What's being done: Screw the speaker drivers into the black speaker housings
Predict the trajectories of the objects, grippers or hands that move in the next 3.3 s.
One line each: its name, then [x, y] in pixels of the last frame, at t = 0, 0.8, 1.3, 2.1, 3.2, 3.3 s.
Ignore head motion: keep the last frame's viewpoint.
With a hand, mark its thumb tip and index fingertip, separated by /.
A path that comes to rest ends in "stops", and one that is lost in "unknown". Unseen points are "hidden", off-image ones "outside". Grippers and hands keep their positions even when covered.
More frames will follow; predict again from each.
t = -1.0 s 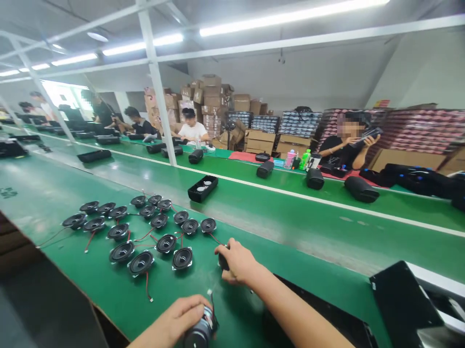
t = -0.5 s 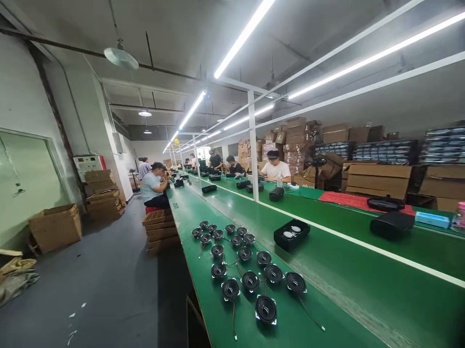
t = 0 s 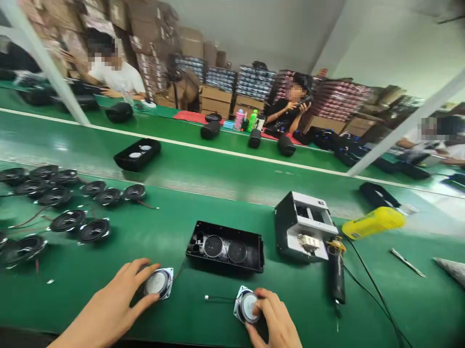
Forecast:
speaker driver with silver magnet: [158, 283] [201, 238] [214, 245] [214, 247] stops
speaker driver with silver magnet: [248, 305] [246, 249] [239, 250] stops
left hand: [155, 287]/[161, 266] [196, 246]/[201, 232] [209, 250]/[213, 240] [209, 252]/[218, 243] stops
right hand: [259, 322]/[257, 313] [252, 259]/[247, 240] [242, 259]/[239, 242] stops

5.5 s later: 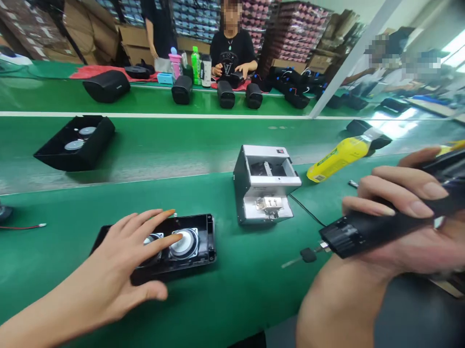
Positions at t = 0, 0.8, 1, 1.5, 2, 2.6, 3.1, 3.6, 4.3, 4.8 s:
black electric screwdriver with yellow cord: [403, 211] [421, 165] [417, 164] [409, 162] hidden hidden hidden [285, 208] [261, 192] [250, 190]
black rectangular speaker housing: [156, 249] [187, 269] [187, 268] [187, 268] [187, 268] [186, 269] [191, 270] stops
left hand: [168, 280]/[182, 235] [189, 282]/[212, 262] [189, 284]/[212, 261] [188, 282]/[212, 261] [189, 284]/[211, 262] [189, 284]/[211, 262] [196, 289]/[214, 262] stops
right hand: [371, 202]/[369, 186] [411, 156]/[337, 140] [412, 159]/[332, 142] [410, 161]/[327, 144] [452, 170]/[334, 140] [432, 165]/[326, 140] unknown

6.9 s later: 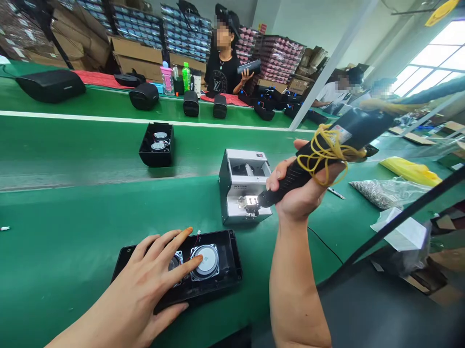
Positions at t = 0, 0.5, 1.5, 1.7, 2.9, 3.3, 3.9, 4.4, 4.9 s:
black electric screwdriver with yellow cord: [323, 157] [328, 153] [223, 187] [196, 187] [190, 186] [184, 187] [181, 194] [171, 197] [186, 192]
black rectangular speaker housing: [179, 268] [180, 269] [191, 265] [191, 266] [191, 267] [191, 267] [190, 266] stops
left hand: [177, 285]/[202, 256] [173, 289]/[199, 259] [171, 299]/[200, 263] [174, 297]/[202, 261] [175, 300]/[201, 261] stops
right hand: [346, 158]/[294, 157] [343, 160]/[292, 149] [253, 186]/[198, 162] [209, 197]/[171, 187] [206, 194]/[166, 182] [201, 197]/[164, 185] [193, 208]/[161, 201] [185, 211]/[146, 202] [191, 213]/[160, 202]

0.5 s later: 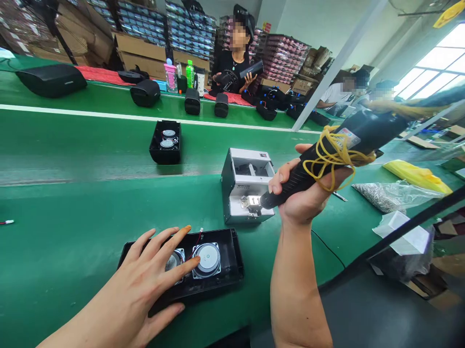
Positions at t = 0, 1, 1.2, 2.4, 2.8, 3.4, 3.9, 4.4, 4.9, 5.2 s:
black electric screwdriver with yellow cord: [334, 155] [231, 186] [203, 186] [196, 185] [190, 186] [187, 192] [177, 195] [192, 191] [272, 202] [274, 206]
black rectangular speaker housing: [182, 267] [192, 264] [193, 265] [192, 266] [192, 266] [192, 264] [192, 262] [190, 262] [193, 266] [194, 265]
left hand: [174, 286]/[200, 258] [172, 297]/[202, 262] [175, 295]/[203, 260] [176, 298]/[202, 260] [177, 297]/[203, 258] [176, 298]/[202, 258] [174, 296]/[202, 257] [174, 299]/[203, 259] [162, 276]/[174, 254] [163, 277]/[175, 253]
right hand: [350, 162]/[298, 150] [263, 186]/[206, 160] [217, 196]/[177, 185] [213, 193]/[171, 180] [207, 196]/[169, 183] [199, 206]/[165, 199] [190, 209]/[150, 200] [197, 211]/[165, 200] [297, 189]/[297, 160] [308, 192]/[297, 164]

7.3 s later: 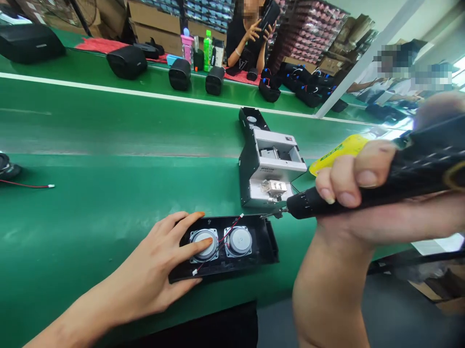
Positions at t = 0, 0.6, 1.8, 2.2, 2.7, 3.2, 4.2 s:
black electric screwdriver with yellow cord: [385, 176] [268, 153] [234, 157] [223, 167] outside [390, 132] [300, 139]

